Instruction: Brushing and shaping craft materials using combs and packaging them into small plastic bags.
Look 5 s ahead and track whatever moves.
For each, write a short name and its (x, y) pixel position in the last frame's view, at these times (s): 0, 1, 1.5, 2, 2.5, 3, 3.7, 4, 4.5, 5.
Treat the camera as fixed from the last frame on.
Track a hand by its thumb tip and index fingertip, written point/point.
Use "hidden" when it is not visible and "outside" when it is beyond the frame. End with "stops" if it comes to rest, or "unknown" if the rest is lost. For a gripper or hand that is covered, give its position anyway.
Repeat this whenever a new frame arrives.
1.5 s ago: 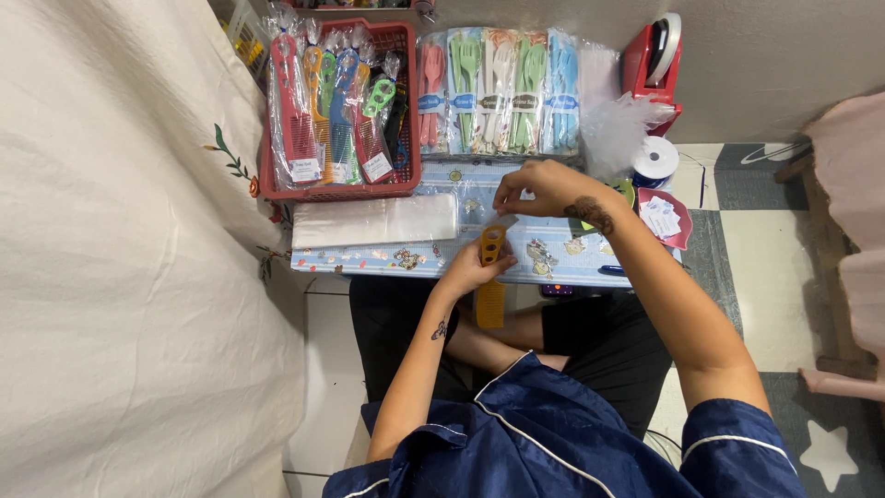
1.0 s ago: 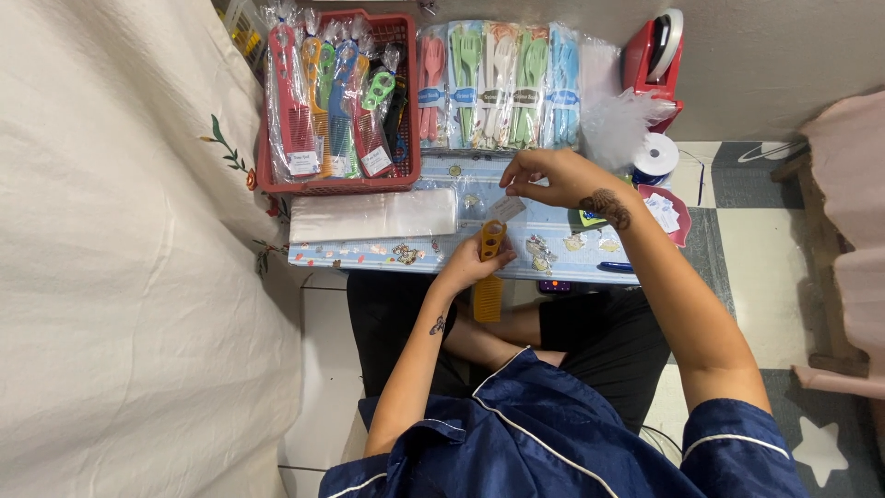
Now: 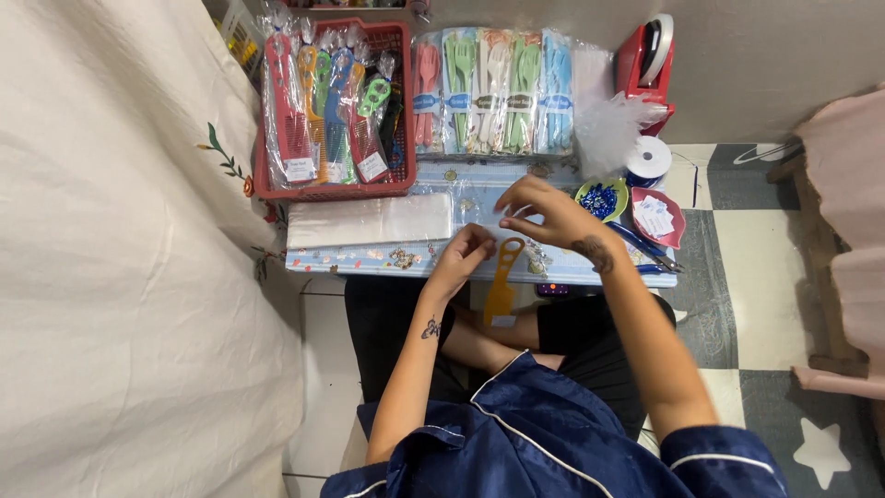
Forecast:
yellow comb in clear plastic bag: (502, 282) (493, 291) (509, 290) (502, 291) (496, 291) (508, 295) (503, 287) (498, 293) (494, 297) (475, 296)
small white paper label: (503, 321) (493, 336) (520, 334) (515, 335) (506, 335) (519, 337) (514, 330) (503, 334) (496, 336) (466, 335)
left hand: (494, 244)/(493, 240) (504, 229)/(499, 228) (507, 233)/(505, 229) (504, 235)/(501, 230) (506, 236)/(502, 231) (505, 234)/(502, 231) (504, 233)/(497, 231) (508, 239)/(502, 235) (508, 243)/(495, 248) (515, 242)/(506, 238)
right hand: (509, 224)/(507, 202) (515, 233)/(514, 223) (518, 229)/(525, 220) (512, 236)/(514, 221) (513, 238)/(513, 235) stops

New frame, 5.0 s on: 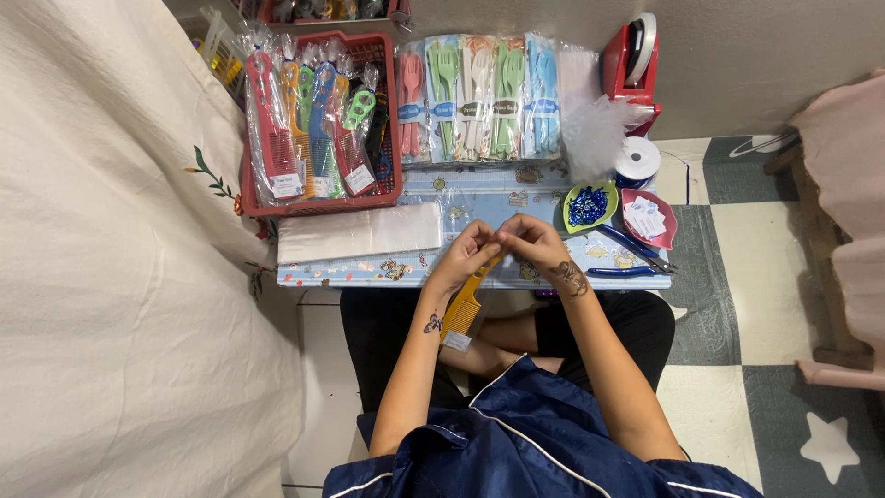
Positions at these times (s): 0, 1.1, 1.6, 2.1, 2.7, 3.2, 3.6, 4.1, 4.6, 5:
blue twist tie: hidden hidden hidden hidden hidden (594, 189) (528, 231) (497, 242) stops
right hand: (501, 239)/(502, 236) (500, 242)/(499, 237) (575, 205)/(574, 198) (602, 205)/(605, 199) (599, 200)/(599, 194) (604, 200)/(604, 185) (537, 235)/(536, 224) (508, 247)/(504, 241) (503, 243)/(498, 237) (503, 250)/(498, 239)

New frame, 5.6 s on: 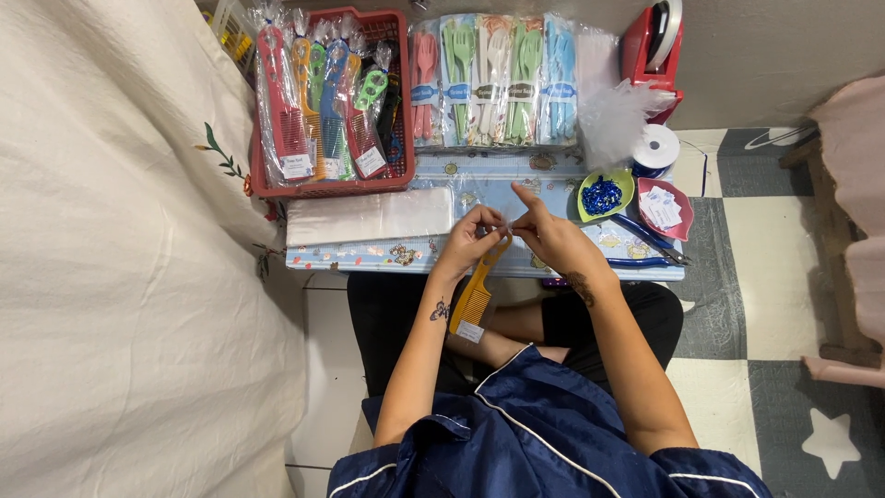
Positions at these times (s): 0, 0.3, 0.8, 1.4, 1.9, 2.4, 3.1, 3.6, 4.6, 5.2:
small white paper label: (469, 331) (467, 331) (463, 329) (459, 328) (460, 315) (460, 330) (464, 325) (458, 331) (449, 343) (453, 338)
right hand: (518, 233)/(517, 188) (521, 236)/(517, 184) (521, 237)/(522, 183) (508, 232)/(511, 225) (517, 229)/(520, 222) (514, 227)/(514, 219) (517, 226)/(512, 218) (510, 227)/(513, 224) stops

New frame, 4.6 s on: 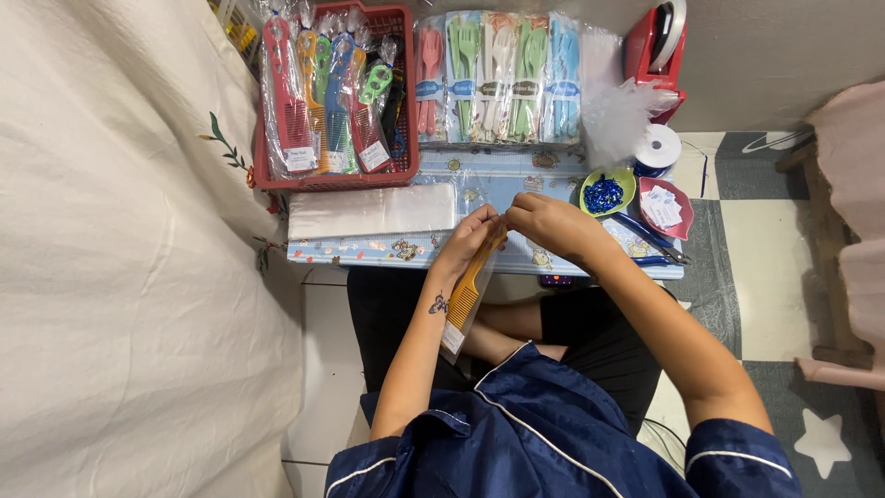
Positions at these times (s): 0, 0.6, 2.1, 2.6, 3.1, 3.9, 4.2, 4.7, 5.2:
yellow comb in clear plastic bag: (467, 288) (472, 287) (527, 280) (519, 285) (519, 307) (511, 308) (508, 310) (499, 327) (541, 322)
blue twist tie: (502, 217) (504, 220) (518, 258) (527, 264) (526, 268) (522, 264) (524, 262) (523, 269) (523, 276)
left hand: (501, 219)/(500, 227) (513, 228)/(507, 230) (513, 257)/(501, 256) (525, 268)/(523, 257) (529, 270)/(528, 261) (522, 268)/(522, 263) (520, 266)/(522, 262) (530, 276)/(536, 273) (534, 288)/(533, 287)
right hand: (513, 222)/(515, 222) (534, 219)/(521, 221) (532, 247)/(523, 239) (537, 267)/(537, 259) (531, 263)/(544, 265) (526, 259)/(541, 258) (531, 259)/(544, 255) (532, 269)/(530, 264) (527, 276)/(520, 275)

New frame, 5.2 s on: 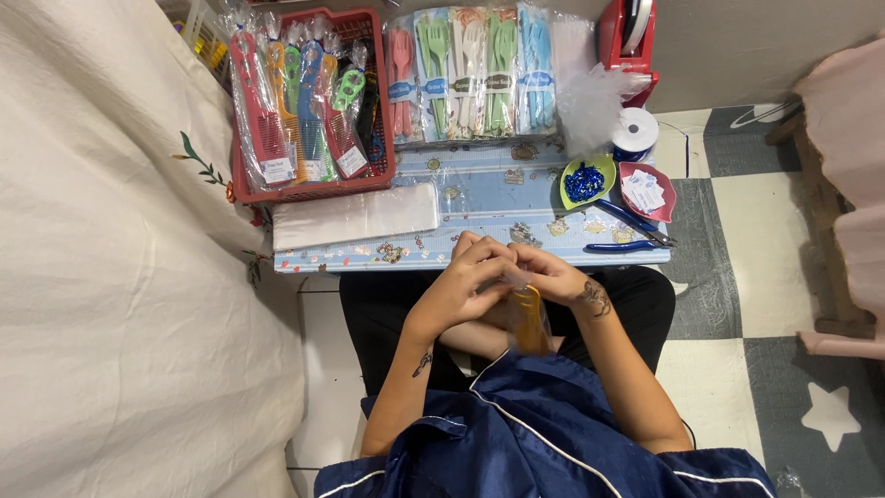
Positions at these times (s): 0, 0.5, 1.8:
yellow comb in clear plastic bag: (528, 318) (549, 309) (551, 315)
left hand: (518, 285)/(516, 284) (505, 281)/(502, 277) (504, 275)/(496, 268)

